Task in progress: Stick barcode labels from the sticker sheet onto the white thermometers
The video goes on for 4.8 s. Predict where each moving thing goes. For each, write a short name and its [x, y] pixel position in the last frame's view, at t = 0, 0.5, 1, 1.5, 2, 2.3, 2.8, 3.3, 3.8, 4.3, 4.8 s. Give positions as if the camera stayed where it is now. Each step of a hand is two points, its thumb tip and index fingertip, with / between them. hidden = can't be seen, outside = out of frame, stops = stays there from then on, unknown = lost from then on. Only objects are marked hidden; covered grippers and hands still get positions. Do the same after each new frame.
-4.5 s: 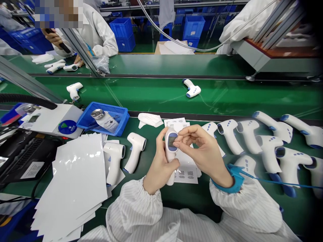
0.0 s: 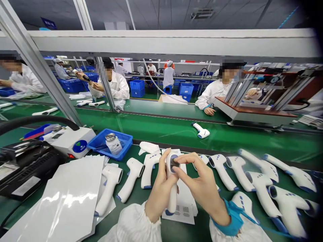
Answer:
white infrared thermometer: [172, 179] [178, 171] [179, 172] [179, 172] [178, 171] [177, 170] [179, 172] [179, 172] [180, 172] [180, 171] [177, 171]
left hand: [177, 172]/[169, 149] [182, 181]/[174, 147] [182, 179]/[174, 147] [183, 181]/[175, 148] [183, 178]/[174, 148] [181, 179]/[172, 146] [183, 181]/[174, 147] [185, 175]/[175, 147] [180, 163]/[174, 149] unknown
right hand: [177, 165]/[178, 167] [181, 158]/[184, 155] [183, 158]/[185, 155] [183, 158]/[186, 155] [184, 159]/[187, 156] [181, 160]/[184, 157] [183, 158]/[185, 155] [183, 157]/[185, 154] [183, 155]/[188, 150] [184, 155]/[187, 152] [179, 156]/[181, 156]

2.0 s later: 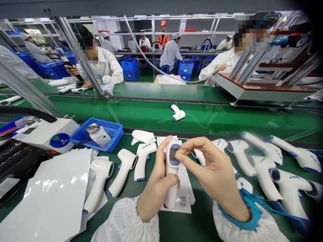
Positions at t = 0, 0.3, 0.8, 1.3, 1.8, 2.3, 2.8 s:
left hand: [178, 177]/[167, 138] [176, 179]/[166, 136] [178, 181]/[168, 137] [180, 174]/[169, 138] [175, 158]/[168, 139] unknown
right hand: [180, 154]/[183, 151] [176, 156]/[179, 153] [178, 153]/[181, 150] [178, 152]/[181, 149] [179, 149]/[185, 143] [180, 149]/[184, 145] [174, 151]/[176, 150]

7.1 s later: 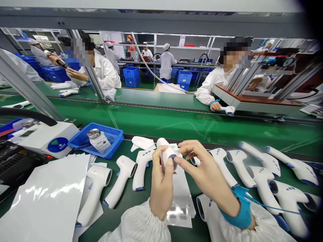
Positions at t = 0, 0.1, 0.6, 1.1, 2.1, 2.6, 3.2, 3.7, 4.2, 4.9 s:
white infrared thermometer: [167, 161] [167, 160] [166, 154] [168, 152] [165, 141] [161, 116] stops
white infrared thermometer: [228, 110] [228, 110] [228, 110] [228, 110] [228, 110] [196, 134] [159, 161] [157, 160] [166, 170] [173, 189]
left hand: [167, 156]/[166, 148] [167, 156]/[166, 148] [167, 155]/[165, 148] [166, 152]/[165, 148] [169, 160]/[157, 146] [167, 161]/[170, 155] [164, 154]/[166, 147] [167, 161]/[155, 146] [170, 171]/[159, 155] [178, 189]/[168, 168]
right hand: [177, 156]/[180, 157] [176, 158]/[179, 162] [176, 155]/[177, 157] [174, 159]/[176, 154] [169, 152]/[169, 151] unknown

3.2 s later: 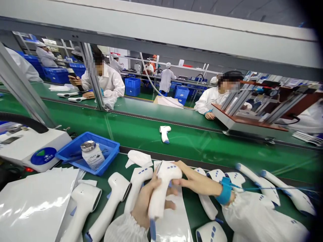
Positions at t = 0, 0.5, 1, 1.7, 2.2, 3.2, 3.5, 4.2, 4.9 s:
white infrared thermometer: [161, 188] [163, 189] [178, 203] [182, 228] [176, 223] [177, 222] stops
left hand: [165, 176]/[165, 166] [166, 183]/[154, 164] [169, 196]/[157, 174] [177, 220]/[166, 191] [177, 219]/[166, 192] [178, 229]/[167, 192] [179, 227]/[167, 192] [175, 223]/[167, 193] [172, 219]/[166, 194]
right hand: [177, 176]/[170, 163] [179, 174]/[176, 168] outside/[206, 236] [189, 241]/[183, 240] outside [174, 205]/[175, 207] stops

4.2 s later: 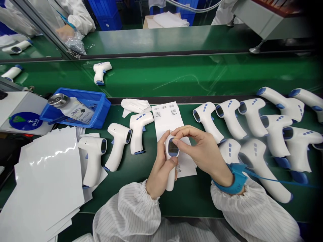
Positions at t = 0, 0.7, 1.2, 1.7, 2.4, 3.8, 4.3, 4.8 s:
white infrared thermometer: [172, 159] [171, 159] [171, 159] [170, 159] [180, 153] [181, 159] [186, 162] [161, 59]
right hand: [175, 141]/[176, 142] [175, 140]/[176, 142] [174, 140]/[176, 142] [175, 141]/[176, 143] [186, 142]/[189, 145] [182, 145]/[188, 134] [175, 142]/[177, 125] [170, 84]/[177, 80]

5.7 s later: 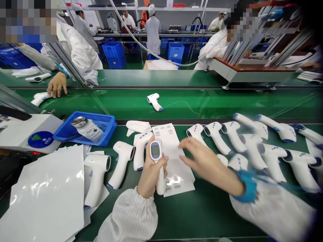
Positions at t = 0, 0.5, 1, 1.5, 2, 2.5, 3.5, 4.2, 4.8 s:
white infrared thermometer: [157, 163] [168, 168] [166, 168] [167, 165] [168, 165] [169, 165] [169, 164] [165, 150] [175, 166]
left hand: [171, 155]/[157, 138] [175, 159]/[162, 144] [174, 160]/[163, 144] [174, 165]/[164, 146] [173, 168]/[165, 145] [173, 168]/[164, 146] [167, 157]/[168, 149] [167, 156]/[165, 144] [180, 169]/[172, 144]
right hand: [180, 158]/[175, 152] [178, 176]/[175, 181] [185, 194]/[188, 198] [170, 155]/[171, 156] [170, 153]/[171, 153] [170, 153]/[171, 153] [171, 154]/[172, 156] [174, 157]/[178, 158] [172, 154]/[174, 149]

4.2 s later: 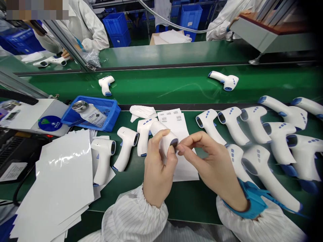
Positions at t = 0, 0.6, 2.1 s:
white infrared thermometer: [166, 141] [176, 161] [167, 155]
left hand: [170, 146]/[169, 133] [185, 160]/[177, 133] [171, 165]/[164, 127]
right hand: [178, 148]/[183, 149] [176, 143]/[179, 138] [175, 150]/[182, 142]

